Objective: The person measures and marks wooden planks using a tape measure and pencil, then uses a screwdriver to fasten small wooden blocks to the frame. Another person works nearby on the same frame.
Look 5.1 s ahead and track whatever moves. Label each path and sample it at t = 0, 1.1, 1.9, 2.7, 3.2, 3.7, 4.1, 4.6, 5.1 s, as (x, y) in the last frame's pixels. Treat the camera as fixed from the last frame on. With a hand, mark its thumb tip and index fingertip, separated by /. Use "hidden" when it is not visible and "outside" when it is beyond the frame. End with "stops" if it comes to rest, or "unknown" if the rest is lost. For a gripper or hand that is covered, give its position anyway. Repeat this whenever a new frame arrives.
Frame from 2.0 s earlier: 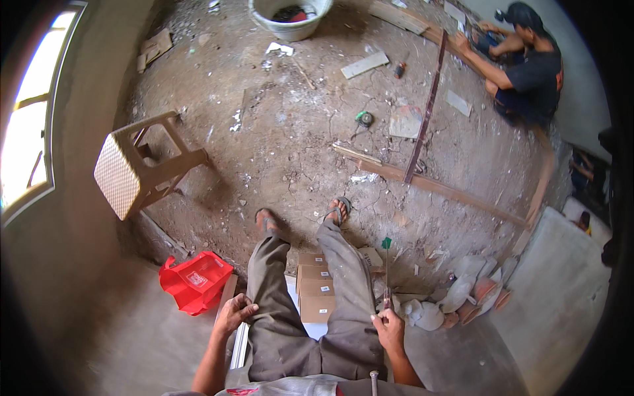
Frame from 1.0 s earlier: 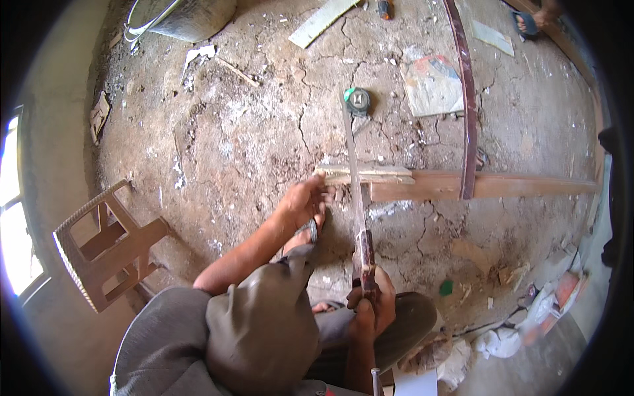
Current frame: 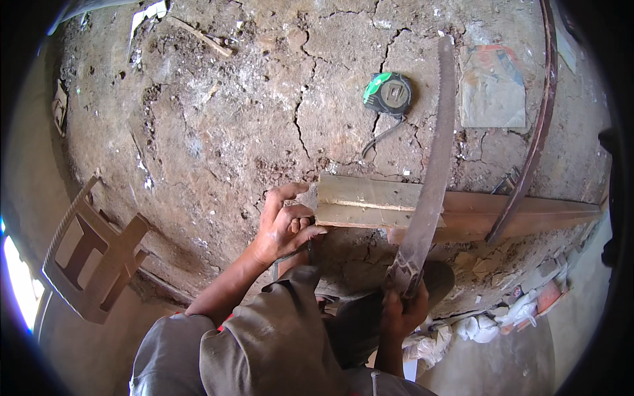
hand saw with dark red handle: (434, 193) (371, 215) (363, 229) (365, 254) (364, 266) (364, 267) (367, 271) (368, 254) (364, 263)
left hand: (322, 230)/(310, 210) (356, 233)/(345, 214) (355, 230)/(344, 213) (354, 201)/(357, 190) (350, 175)/(343, 170) (355, 172)/(346, 166) (361, 196)/(360, 180) (358, 211)/(361, 193) (359, 209)/(360, 191)
right hand: (393, 293)/(410, 272) (350, 318)/(358, 292) (341, 334)/(353, 311) (338, 328)/(367, 307) (340, 325)/(368, 306) (343, 323)/(369, 306) (344, 333)/(371, 318) (346, 312)/(374, 299) (343, 314)/(371, 305)

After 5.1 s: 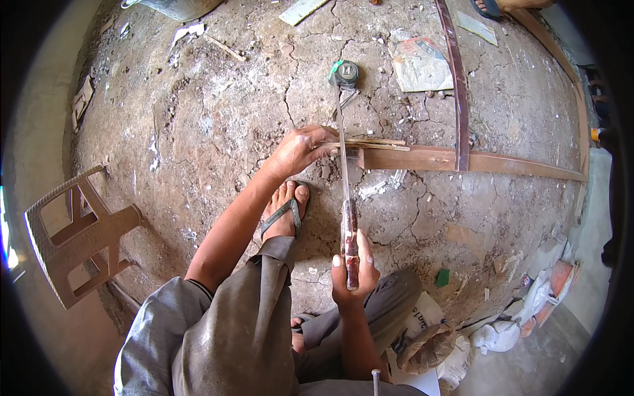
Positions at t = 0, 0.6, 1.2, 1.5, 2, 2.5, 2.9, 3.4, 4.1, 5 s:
hand saw with dark red handle: (346, 183) (427, 196) (451, 213) (456, 150) stops
orange and black screwdriver: (375, 2) (375, 2) (375, 2) (375, 2) (375, 2) (375, 2) (375, 2) (401, 34) (440, 104) (376, 99)
left hand: (335, 151)/(334, 139) (337, 159)/(339, 129) (360, 171)/(364, 149) (362, 173)/(365, 145) (359, 170)/(362, 148) (333, 147)/(326, 125) (286, 48)/(269, 42) (290, 49)/(273, 44) (326, 162)/(332, 131) (375, 134)/(374, 137)
right hand: (336, 256)/(362, 231) (391, 275)/(414, 264) (402, 235)/(416, 222) (376, 178)/(380, 145) (376, 174)/(375, 146) (381, 176)/(400, 155) (378, 40)/(385, 23) (380, 0)/outside (456, 67)/(451, 66) (381, 68)/(378, 64)

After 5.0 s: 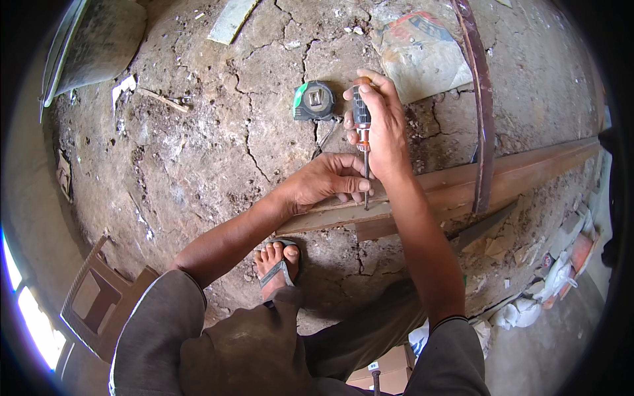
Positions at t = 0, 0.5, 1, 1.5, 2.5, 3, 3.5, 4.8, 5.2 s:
orange and black screwdriver: (364, 137) (363, 138) (359, 139) (346, 141) (352, 144) (331, 152) (318, 159) (369, 40) (361, 25)
left hand: (368, 186)/(369, 182) (367, 186)/(368, 181) (360, 201)/(352, 189) (373, 235)/(388, 242) (373, 233)/(384, 244) (374, 232)/(385, 243) (375, 231)/(385, 241) (307, 286)/(312, 276) (298, 292)/(307, 286)
right hand: (364, 87)/(358, 75) (363, 88)/(351, 77) (342, 87)/(345, 84) (327, 93)/(328, 95) (339, 93)/(347, 93) (308, 111)/(306, 105) (325, 98)/(318, 97) (359, 55)/(360, 30) (360, 55)/(360, 35)

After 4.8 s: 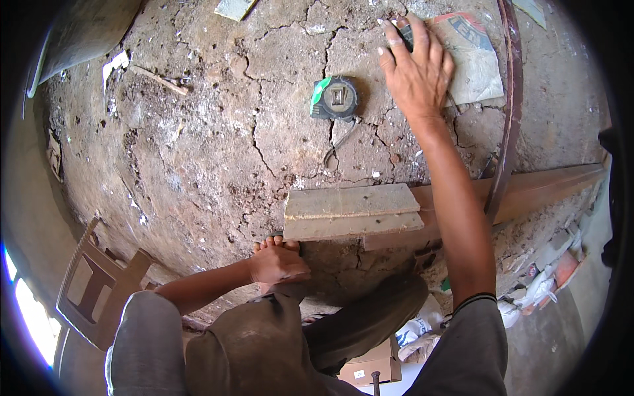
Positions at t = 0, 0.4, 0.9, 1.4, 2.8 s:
orange and black screwdriver: (414, 48) (417, 26) (424, 24) (512, 114) (493, 370)
left hand: (305, 279)/(311, 270) (295, 282)/(304, 278) (290, 281)/(303, 278) (295, 268)/(300, 269) unknown
right hand: (387, 49)/(393, 23) (390, 51)/(393, 30) (389, 52)/(391, 30) (390, 60)/(411, 45) (441, 266)/(435, 263)

